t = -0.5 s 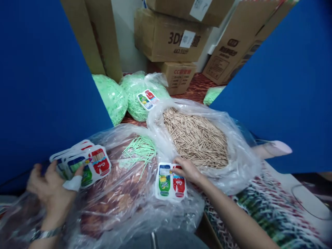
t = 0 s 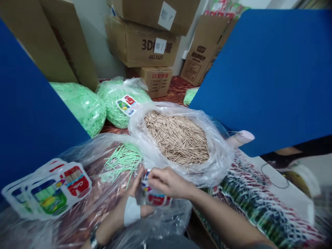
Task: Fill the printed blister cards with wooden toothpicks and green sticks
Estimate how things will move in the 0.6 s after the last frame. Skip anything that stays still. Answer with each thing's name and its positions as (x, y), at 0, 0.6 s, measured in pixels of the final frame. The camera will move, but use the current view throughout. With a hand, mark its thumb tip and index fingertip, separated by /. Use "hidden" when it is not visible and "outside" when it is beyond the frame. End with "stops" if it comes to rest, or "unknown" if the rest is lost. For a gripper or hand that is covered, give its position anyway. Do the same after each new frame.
printed blister card with soda can design: (153, 187) (145, 184)
left hand: (152, 205)/(148, 176) (151, 192)/(149, 187)
right hand: (151, 181)/(151, 184) (177, 162)/(174, 159)

